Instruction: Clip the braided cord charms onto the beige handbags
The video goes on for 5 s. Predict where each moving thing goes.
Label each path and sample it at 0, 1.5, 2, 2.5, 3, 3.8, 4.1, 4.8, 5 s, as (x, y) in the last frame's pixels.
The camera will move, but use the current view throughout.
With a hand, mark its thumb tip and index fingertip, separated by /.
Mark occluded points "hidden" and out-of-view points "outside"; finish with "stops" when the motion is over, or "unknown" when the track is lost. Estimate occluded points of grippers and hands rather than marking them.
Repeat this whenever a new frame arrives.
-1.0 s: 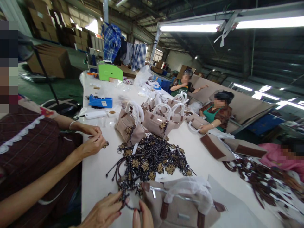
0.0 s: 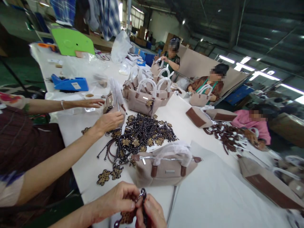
braided cord charm with leopard flower: (134, 210) (135, 214) (136, 215) (135, 216) (135, 217) (136, 217) (137, 218) (134, 219) (135, 221)
left hand: (140, 204)/(140, 206) (144, 206)/(147, 216) (143, 206)/(145, 213) (143, 210)/(143, 214) (141, 211)/(143, 215) (149, 200)/(140, 208) (148, 201)/(139, 209) (146, 208)/(141, 214) (146, 207)/(143, 214)
right hand: (148, 201)/(138, 209) (151, 210)/(143, 205) (152, 211)/(144, 204) (149, 212)/(143, 205) (151, 207)/(143, 205) (154, 207)/(145, 207) (151, 214)/(149, 206) (146, 219)/(143, 212) (148, 217)/(142, 212)

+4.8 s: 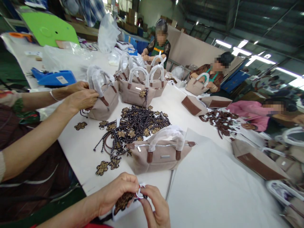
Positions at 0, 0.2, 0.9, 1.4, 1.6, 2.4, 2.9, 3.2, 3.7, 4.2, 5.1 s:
braided cord charm with leopard flower: (130, 199) (132, 202) (145, 198) (146, 196) (141, 189) (149, 184) (150, 200) (150, 196) (150, 197) (152, 198) (154, 192)
left hand: (141, 189)/(137, 195) (142, 189)/(139, 195) (141, 195)/(143, 195) (144, 199)/(145, 200) (145, 194)/(144, 194) (148, 189)/(149, 196) (153, 187)/(153, 194) (152, 183)/(149, 188) (150, 179)/(147, 185) (150, 185)/(148, 191) (152, 186)/(157, 183)
right hand: (142, 199)/(139, 193) (144, 197)/(139, 193) (149, 193)/(142, 194) (151, 194)/(149, 186) (153, 194)/(153, 185) (150, 193)/(151, 185) (159, 194)/(154, 195) (156, 193)/(150, 189) (155, 193)/(151, 190) (159, 195)/(155, 193) (159, 198)/(153, 202)

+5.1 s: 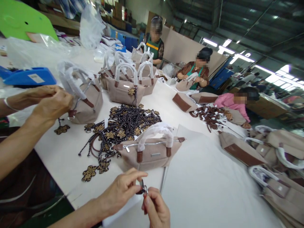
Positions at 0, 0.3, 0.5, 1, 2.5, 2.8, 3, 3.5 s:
braided cord charm with leopard flower: (144, 193) (148, 191) (149, 195) (154, 188) (175, 148) (174, 150) stops
beige handbag with wrapped handles: (150, 153) (150, 153) (150, 153) (150, 153) (150, 145) (146, 148) (147, 148) (147, 151)
left hand: (141, 187)/(147, 182) (149, 187)/(146, 195) (152, 191)/(148, 199) (152, 177)/(157, 180) (168, 144)/(168, 144) stops
right hand: (148, 198)/(143, 202) (152, 197)/(145, 200) (154, 200)/(148, 205) (161, 188)/(157, 196) unknown

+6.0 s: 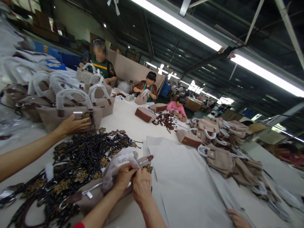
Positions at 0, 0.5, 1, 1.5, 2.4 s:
braided cord charm with leopard flower: (147, 168) (146, 170) (147, 174) (148, 183) (144, 185)
right hand: (140, 176)/(136, 176) (137, 179)/(136, 177) (138, 179)/(137, 181) (143, 178)/(143, 180) (143, 187)/(144, 187)

